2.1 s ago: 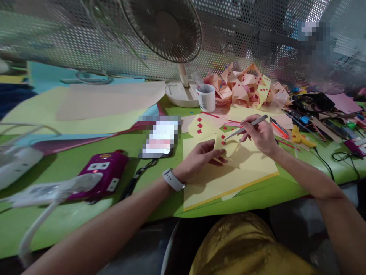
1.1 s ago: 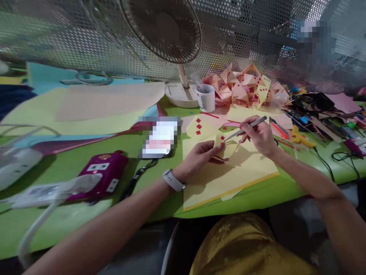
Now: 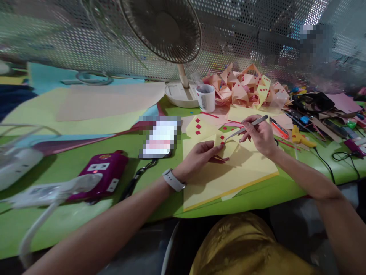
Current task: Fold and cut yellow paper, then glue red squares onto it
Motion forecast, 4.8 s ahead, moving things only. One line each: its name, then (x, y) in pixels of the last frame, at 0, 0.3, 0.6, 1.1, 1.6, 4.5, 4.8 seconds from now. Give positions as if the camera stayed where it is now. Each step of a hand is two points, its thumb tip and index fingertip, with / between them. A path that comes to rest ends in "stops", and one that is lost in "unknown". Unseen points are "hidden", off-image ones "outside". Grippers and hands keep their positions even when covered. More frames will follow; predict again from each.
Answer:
yellow zigzag paper cutout with red squares: (212, 134) (212, 134) (211, 134) (211, 135) (212, 135) (207, 128) (207, 128)
metal tweezers: (247, 128) (247, 128) (254, 122) (245, 137) (246, 137) (258, 127) (258, 127)
yellow hot glue gun: (301, 137) (301, 137) (301, 137) (301, 137) (301, 137) (244, 145) (245, 145)
left hand: (227, 146)/(221, 153) (226, 146)/(220, 153) (225, 146)/(223, 151) (227, 147)/(227, 150) (228, 149)/(228, 151) (223, 141)/(218, 142) (223, 141)/(217, 143)
right hand: (243, 121)/(244, 122) (243, 122)/(245, 123) (248, 119)/(243, 119) (231, 142)/(230, 136) (232, 142)/(231, 136) (238, 156)/(236, 157) (237, 158)/(237, 157)

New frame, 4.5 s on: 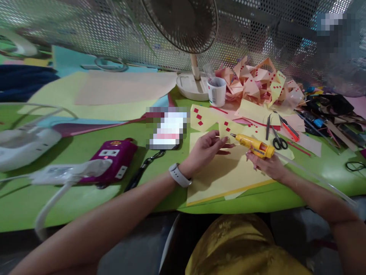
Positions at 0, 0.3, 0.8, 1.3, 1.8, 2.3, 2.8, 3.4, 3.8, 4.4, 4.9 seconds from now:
yellow hot glue gun: (254, 145) (255, 146) (255, 146) (254, 146) (254, 146) (254, 146) (254, 146) (254, 147) (254, 146) (321, 126) (313, 137)
right hand: (246, 156)/(243, 156) (245, 158)/(244, 156) (246, 158)/(245, 157) (247, 158)/(243, 156) (245, 158)/(245, 156) (245, 156)/(245, 155) (245, 155)/(245, 153) (245, 155)/(244, 153) (246, 154)/(247, 153) (308, 132)/(316, 126) (308, 144)/(313, 134)

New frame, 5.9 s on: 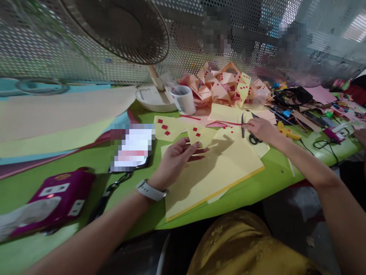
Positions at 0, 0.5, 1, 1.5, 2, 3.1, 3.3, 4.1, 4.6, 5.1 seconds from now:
yellow zigzag paper cutout with red squares: (184, 131) (184, 131) (184, 130) (185, 131) (183, 131) (175, 130) (168, 129) (170, 127) stops
metal tweezers: (242, 125) (249, 117) (239, 127) (241, 133) (247, 127) (245, 121) (251, 121) (243, 123) (241, 122) (240, 121)
left hand: (203, 143)/(195, 147) (203, 143)/(193, 147) (202, 143)/(195, 146) (202, 144)/(197, 146) (202, 142)/(193, 148) (192, 138)/(187, 146) (187, 137)/(181, 145) stops
right hand: (251, 128)/(245, 128) (247, 119)/(244, 118) (237, 132)/(241, 125) (242, 139)/(235, 134) (239, 124)/(237, 126) (237, 117)/(239, 121) (239, 117)/(243, 121) (234, 117)/(239, 121) (233, 117)/(237, 121) (231, 116)/(236, 121)

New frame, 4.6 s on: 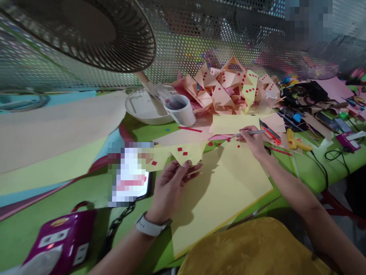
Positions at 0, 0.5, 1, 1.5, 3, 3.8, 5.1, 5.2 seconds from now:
yellow zigzag paper cutout with red squares: (172, 151) (173, 151) (172, 151) (173, 152) (183, 154) (188, 155) stops
metal tweezers: (248, 134) (247, 133) (247, 133) (247, 132) (230, 148) (231, 148) (234, 150) (241, 144)
small red paper square: (229, 140) (229, 140) (229, 140) (228, 139) (201, 161) (205, 165) stops
left hand: (191, 163)/(186, 168) (193, 162)/(187, 166) (193, 162)/(189, 166) (193, 162)/(189, 166) (201, 164)/(200, 164) (205, 168)/(205, 167) stops
right hand: (239, 129)/(243, 130) (237, 129)/(242, 131) (237, 129)/(242, 131) (237, 129)/(242, 129) (217, 145)/(222, 142) (216, 148)/(221, 143) (217, 149)/(221, 145) (225, 141)/(223, 140)

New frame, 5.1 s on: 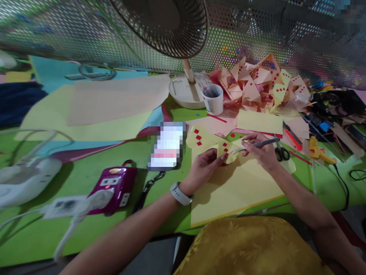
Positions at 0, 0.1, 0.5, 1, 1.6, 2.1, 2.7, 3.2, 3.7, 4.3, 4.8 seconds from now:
yellow zigzag paper cutout with red squares: (214, 143) (214, 142) (216, 141) (213, 145) (215, 144) (225, 139) (222, 141) (220, 143) (249, 110) (335, 68) (296, 95)
metal tweezers: (257, 145) (266, 141) (254, 152) (251, 154) (253, 158) (262, 156) (263, 158) (258, 159) (288, 140) (351, 102) (315, 91)
small red paper square: (226, 156) (226, 155) (227, 157) hidden hidden (237, 157) (237, 160) (234, 163) (256, 131) (321, 86) hidden
left hand: (229, 156)/(225, 158) (228, 156)/(225, 157) (230, 158)/(227, 159) (231, 159)/(230, 162) (231, 161)/(227, 163) (203, 144)/(209, 144) (213, 148)/(213, 146) (210, 144)/(208, 144) (211, 143)/(224, 142) (214, 147)/(224, 150) (216, 149)/(223, 150)
right hand: (243, 141)/(245, 139) (251, 135)/(247, 134) (236, 149)/(236, 141) (234, 152)/(234, 144) (234, 153)/(236, 142) (244, 149)/(244, 137) (242, 151)/(241, 137) (240, 155)/(239, 140) (268, 125)/(272, 115) (344, 87)/(349, 79) (314, 84)/(313, 79)

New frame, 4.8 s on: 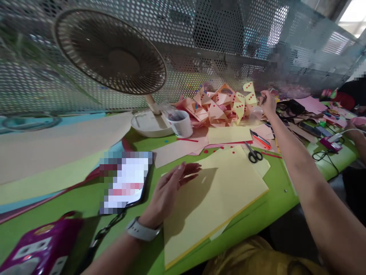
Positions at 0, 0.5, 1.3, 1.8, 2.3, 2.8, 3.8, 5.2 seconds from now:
metal tweezers: (264, 100) (259, 112) (250, 137) stops
large pale yellow paper sheet: (213, 198) (213, 198) (215, 190) (213, 193) (209, 191) (210, 191) (205, 193) (200, 190)
left hand: (186, 163)/(197, 166) (196, 169)/(202, 166) (220, 210)/(218, 174) (216, 214)/(216, 175) (214, 214)/(215, 174) (212, 214)/(215, 174) (209, 217)/(215, 175) (221, 219)/(224, 181)

